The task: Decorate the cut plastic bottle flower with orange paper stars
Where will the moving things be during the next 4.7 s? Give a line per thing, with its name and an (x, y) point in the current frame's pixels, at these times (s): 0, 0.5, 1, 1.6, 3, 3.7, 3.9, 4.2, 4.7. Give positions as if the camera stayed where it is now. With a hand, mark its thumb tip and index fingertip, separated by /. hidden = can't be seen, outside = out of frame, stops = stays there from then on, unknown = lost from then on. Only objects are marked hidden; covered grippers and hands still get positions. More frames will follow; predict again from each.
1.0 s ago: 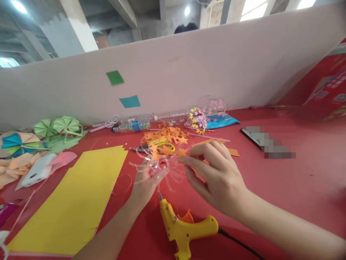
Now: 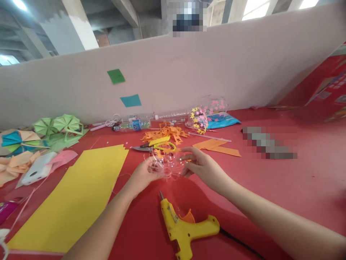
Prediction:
yellow hot glue gun: (184, 230) (184, 230) (184, 230) (184, 230) (184, 230) (184, 230) (184, 230) (176, 244) (190, 191)
orange paper star: hidden hidden hidden hidden (175, 183) (154, 169) (137, 152) (136, 148) (152, 159)
left hand: (165, 173)/(163, 161) (143, 165)/(149, 155) (142, 154)/(142, 154) (149, 160)/(152, 159) (175, 185)/(174, 201) (151, 171)/(156, 179) (137, 157)/(142, 160) (135, 152)/(140, 155) (149, 158)/(151, 169)
right hand: (188, 164)/(181, 153) (188, 160)/(183, 153) (196, 167)/(196, 168) (198, 168)/(198, 172) (187, 192)/(183, 200) (195, 205)/(192, 206) (201, 229)/(192, 222) (198, 238)/(184, 237) (179, 194)/(189, 194)

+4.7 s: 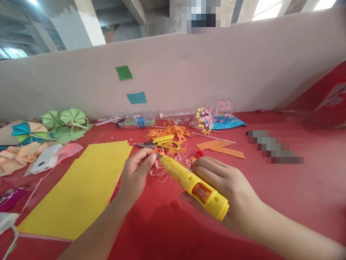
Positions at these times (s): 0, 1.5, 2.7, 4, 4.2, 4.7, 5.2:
yellow hot glue gun: (196, 188) (197, 184) (180, 215) stops
orange paper star: (158, 155) (158, 154) (177, 176) (185, 164) (182, 166) (181, 172) (179, 172)
left hand: (155, 154)/(157, 164) (157, 156)/(158, 169) (174, 178)/(172, 190) (177, 167)/(174, 161) (174, 167)/(175, 165) (174, 170)/(179, 168) (173, 171)/(178, 169)
right hand: (185, 189)/(194, 191) (186, 185)/(203, 193) (191, 182)/(185, 182) (194, 166)/(189, 171) (190, 167)/(186, 173) (190, 171)/(186, 180) (186, 171)/(184, 175)

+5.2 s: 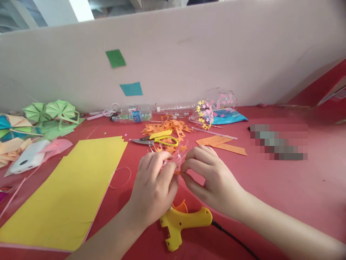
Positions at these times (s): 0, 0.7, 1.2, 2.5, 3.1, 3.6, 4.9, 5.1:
orange paper star: (177, 172) (178, 172) (176, 169) hidden (173, 163) stops
orange paper star: hidden hidden hidden hidden hidden hidden (180, 182) (156, 160)
left hand: (171, 171)/(177, 169) (173, 171)/(178, 169) (173, 170)/(176, 166) (172, 170)/(174, 161) (148, 152)/(147, 158) (151, 154)/(151, 158) (173, 181)/(178, 190) (154, 163)/(157, 169)
right hand: (186, 171)/(183, 176) (183, 169)/(183, 172) (185, 165)/(183, 164) (199, 153)/(188, 154) (202, 160)/(202, 162) (195, 162)/(197, 169) (189, 178)/(185, 188) (190, 219)/(184, 215)

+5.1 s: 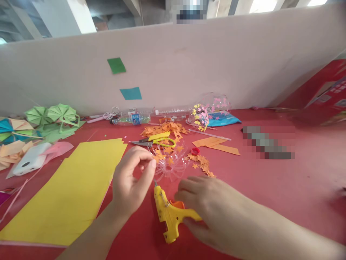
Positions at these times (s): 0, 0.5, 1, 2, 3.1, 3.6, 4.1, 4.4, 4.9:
yellow hot glue gun: (175, 214) (172, 225) (197, 166) (195, 165) (194, 169) (173, 217) (175, 215) stops
orange paper star: (155, 158) (148, 149) (153, 152) (153, 154) (152, 152) (158, 157) (174, 179) (174, 183) hidden
left hand: (153, 161)/(156, 167) (144, 151)/(146, 155) (150, 153)/(151, 158) (150, 153)/(151, 158) (148, 154)/(151, 160) (155, 156)/(155, 163) (170, 174)/(167, 182) (170, 180)/(167, 187) (161, 167)/(162, 168)
right hand: (186, 213)/(181, 209) (189, 226)/(178, 219) (184, 174)/(184, 176) (183, 173)/(179, 176) (183, 176)/(192, 183) (188, 221)/(173, 213) (186, 179)/(179, 178) (188, 181)/(178, 184) (192, 174)/(186, 180)

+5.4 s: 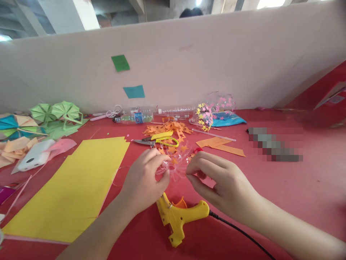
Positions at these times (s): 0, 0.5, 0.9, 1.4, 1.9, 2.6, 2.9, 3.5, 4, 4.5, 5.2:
left hand: (165, 167)/(170, 161) (168, 169)/(171, 170) (171, 173)/(178, 172) (172, 173)/(180, 170) (172, 173)/(179, 173) (169, 169)/(170, 164) (162, 162)/(167, 161) (154, 150)/(158, 149) (156, 152)/(159, 148) (155, 151)/(156, 140) (167, 162)/(165, 144)
right hand: (193, 173)/(191, 180) (192, 174)/(190, 182) (186, 176)/(188, 182) (186, 175)/(188, 180) (183, 174)/(190, 181) (189, 170)/(191, 175) (189, 171)/(189, 176) (187, 180)/(190, 188) (201, 162)/(198, 166) (190, 178)/(189, 182) (197, 166)/(193, 169)

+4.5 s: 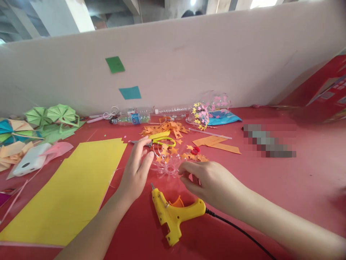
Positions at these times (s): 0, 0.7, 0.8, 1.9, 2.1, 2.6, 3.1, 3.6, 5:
left hand: (151, 151)/(152, 141) (163, 162)/(160, 144) (164, 163)/(161, 145) (149, 146)/(149, 147) (153, 148)/(154, 148) (154, 148)/(153, 146) (166, 166)/(165, 159) (144, 161)/(147, 157) (164, 166)/(162, 162)
right hand: (186, 177)/(185, 181) (192, 165)/(188, 168) (192, 165)/(188, 168) (204, 167)/(201, 168) (200, 173)/(199, 176) (188, 175)/(189, 181) (187, 167)/(181, 169) (201, 151)/(196, 149) (187, 153)/(188, 152)

